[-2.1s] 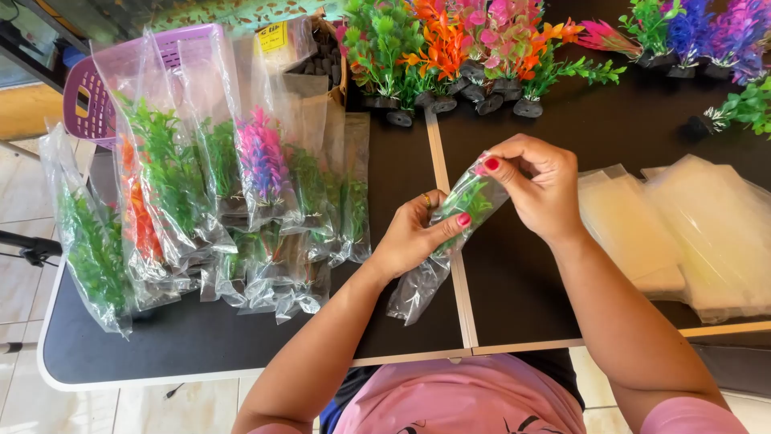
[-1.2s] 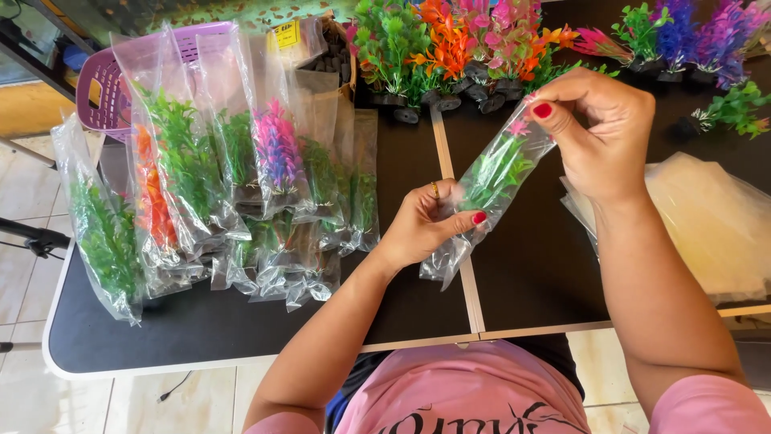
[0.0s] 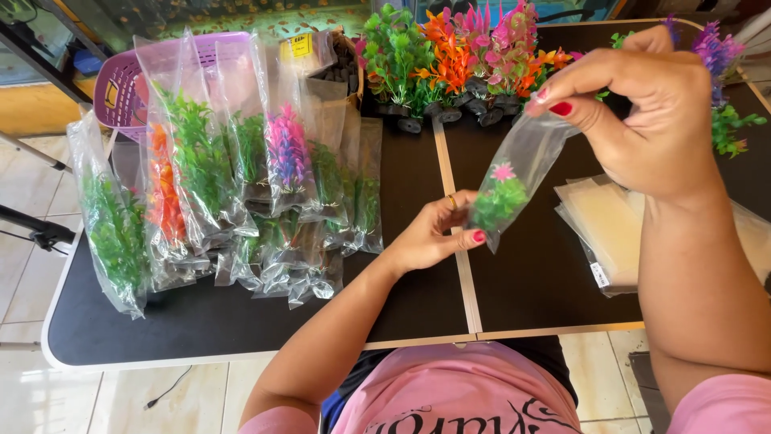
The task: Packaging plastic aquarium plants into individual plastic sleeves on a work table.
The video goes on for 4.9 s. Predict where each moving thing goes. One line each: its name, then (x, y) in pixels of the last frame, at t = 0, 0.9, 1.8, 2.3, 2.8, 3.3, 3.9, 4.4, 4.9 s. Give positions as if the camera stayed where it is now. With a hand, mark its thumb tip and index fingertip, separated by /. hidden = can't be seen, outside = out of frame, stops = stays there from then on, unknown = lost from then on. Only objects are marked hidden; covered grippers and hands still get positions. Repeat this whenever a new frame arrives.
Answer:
green plastic plant with pink flower in a clear sleeve: (511, 181) (527, 176) (530, 176) (514, 166) (513, 171) (532, 185) (505, 229) (468, 220) (485, 246)
left hand: (484, 237)/(495, 210) (475, 237)/(469, 228) (478, 231)/(468, 219) (469, 220)/(451, 206) (464, 220)/(453, 207) (477, 236)/(473, 227) (457, 294)/(442, 283) (446, 292)/(425, 284) (456, 314)/(436, 304)
right hand: (548, 87)/(546, 104) (645, 27)/(685, 22) (613, 75)/(608, 84) (698, 32)/(687, 52) (615, 67)/(618, 89) (626, 80)/(616, 97) (572, 132)/(572, 136) (550, 191)/(523, 149) (528, 162)/(513, 162)

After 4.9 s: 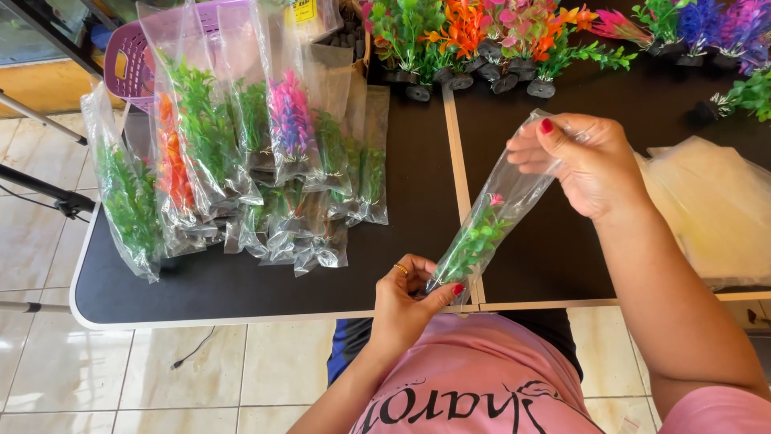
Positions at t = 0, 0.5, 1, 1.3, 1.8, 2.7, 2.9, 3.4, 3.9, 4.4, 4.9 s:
green plastic plant with pink flower in a clear sleeve: (489, 217) (489, 225) (406, 200) (240, 113) (242, 90) stops
clear plastic sleeve: hidden hidden hidden hidden hidden hidden hidden (651, 219) (696, 224) (595, 166) (464, 209)
left hand: (458, 287)/(439, 277) (453, 297)/(444, 284) (376, 271)/(370, 262) (246, 173)/(250, 187) (259, 126)/(223, 123) (311, 127)/(274, 106) (393, 149)/(383, 124) (477, 194)/(476, 181) (486, 204)/(485, 191) (538, 206)/(541, 159) (471, 159)/(455, 166)
right hand: (539, 129)/(523, 130) (548, 111)/(541, 124) (639, 94)/(650, 102) (536, 179)/(545, 179) (509, 221)/(511, 224) (588, 227)/(588, 212) (623, 257)/(639, 202) (633, 236)/(634, 242) (728, 228)/(726, 218) (653, 160)/(654, 148) (463, 153)/(464, 143)

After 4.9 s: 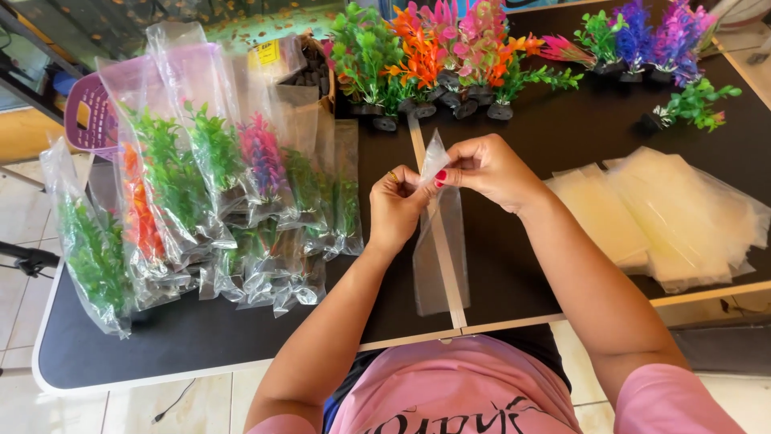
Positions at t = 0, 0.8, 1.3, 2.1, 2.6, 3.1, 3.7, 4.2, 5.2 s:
clear plastic sleeve: (438, 229) (457, 206) (464, 192) (473, 158) (472, 225) (449, 178) (463, 211) (455, 196) (442, 154)
left hand: (441, 180)/(426, 188) (459, 203)/(456, 202) (458, 206)/(453, 201) (421, 172)/(425, 182) (444, 192)/(427, 203) (432, 173)/(419, 162) (440, 183)/(432, 180) (448, 194)/(437, 202) (434, 174)/(426, 170)
right hand: (431, 176)/(431, 166) (472, 133)/(479, 151) (518, 113)/(514, 131) (548, 107)/(536, 116) (441, 213)/(436, 201) (449, 166)/(459, 166) (441, 172)/(458, 177) (465, 144)/(458, 142) (432, 179)/(455, 188)

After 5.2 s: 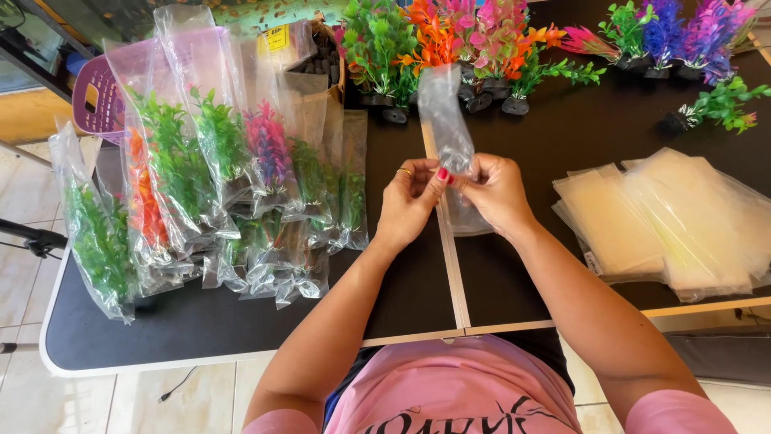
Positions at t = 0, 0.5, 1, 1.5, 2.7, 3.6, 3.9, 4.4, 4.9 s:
clear plastic sleeve: (453, 151) (470, 139) (474, 149) (458, 168) (442, 223) (427, 239) (429, 233) (432, 237) (435, 231)
green plastic plant with pink flower and black base: (716, 105) (716, 105) (716, 105) (716, 105) (716, 105) (716, 105) (716, 105) (711, 104) (682, 57)
left hand: (444, 172)/(436, 167) (452, 190)/(448, 194) (461, 183)/(452, 176) (461, 192)/(441, 193) (452, 182)/(436, 186) (445, 176)/(438, 179) (435, 174)/(432, 182) (443, 175)/(435, 187) (447, 175)/(440, 174)
right hand: (441, 176)/(465, 186) (468, 149)/(463, 151) (462, 154)/(474, 166) (468, 148)/(466, 149) (454, 163)/(461, 170) (447, 181)/(460, 138) (602, 87)/(605, 78) (643, 105)/(693, 112) (642, 87)/(686, 46)

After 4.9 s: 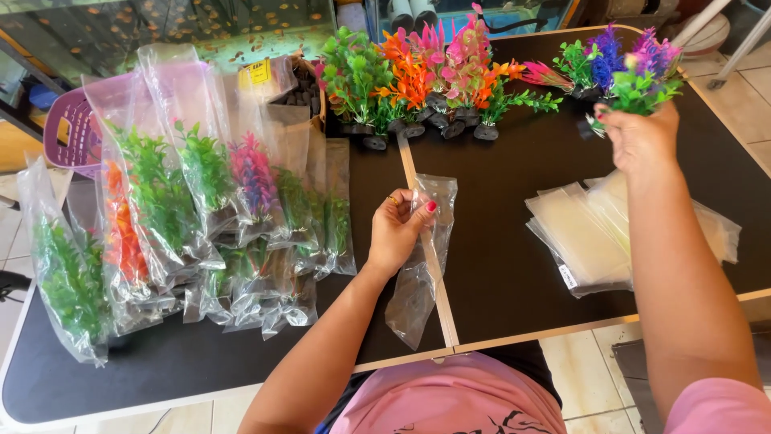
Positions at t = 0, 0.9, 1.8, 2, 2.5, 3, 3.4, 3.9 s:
clear plastic sleeve: (423, 259) (412, 267) (415, 268) (414, 268) (413, 269) (415, 272) stops
green plastic plant with pink flower and black base: (634, 94) (494, 145) (483, 149) (477, 154) (462, 161) (428, 166) (421, 167) (402, 174)
left hand: (432, 205)/(425, 203) (440, 208)/(424, 201) (450, 217)/(437, 206) (450, 216)/(438, 203) (444, 208)/(434, 187) (431, 196)/(417, 174) (421, 190)/(416, 185) (416, 192)/(407, 198)
right hand: (601, 119)/(635, 84) (472, 165)/(487, 141) (470, 170)/(474, 143) (459, 177)/(468, 151) (454, 185)/(462, 155) (431, 200)/(457, 138) (434, 192)/(444, 182) (427, 200)/(429, 177)

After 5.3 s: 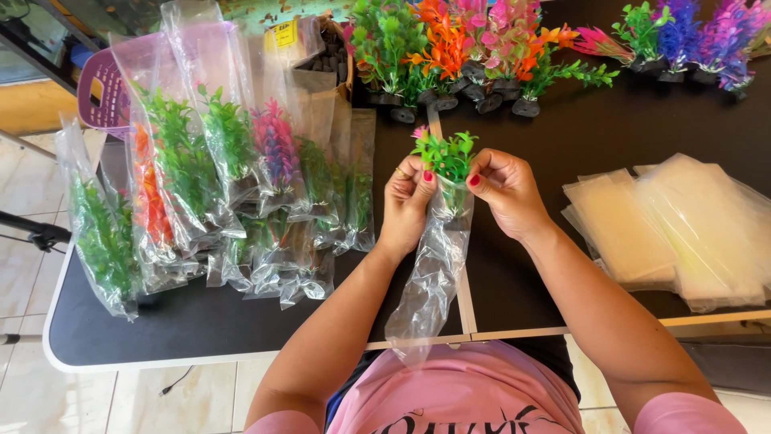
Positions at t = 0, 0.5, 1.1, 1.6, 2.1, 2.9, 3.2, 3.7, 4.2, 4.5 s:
clear plastic sleeve: (434, 271) (428, 258) (456, 265) (483, 276) (446, 258) (428, 261) (435, 260) (456, 260) (445, 259) (447, 265)
green plastic plant with pink flower and black base: (448, 165) (442, 156) (452, 157) (462, 159) (460, 167) (452, 160) (458, 160) (458, 169) (460, 176) (463, 178)
left hand: (430, 169)/(429, 176) (435, 167)/(424, 170) (439, 170)/(434, 172) (462, 188)/(453, 179) (450, 176)/(440, 171) (444, 175)/(420, 173) (454, 176)/(450, 169) (447, 172)/(449, 180) (451, 181)/(450, 180) (452, 181)/(451, 178)
right hand: (464, 174)/(471, 175) (462, 186)/(466, 173) (473, 167)/(478, 173) (487, 156)/(491, 164) (485, 173)/(489, 167) (471, 179)/(476, 160) (475, 170)/(481, 164) (467, 174)/(471, 149) (476, 171)/(476, 169) (483, 167)/(482, 168)

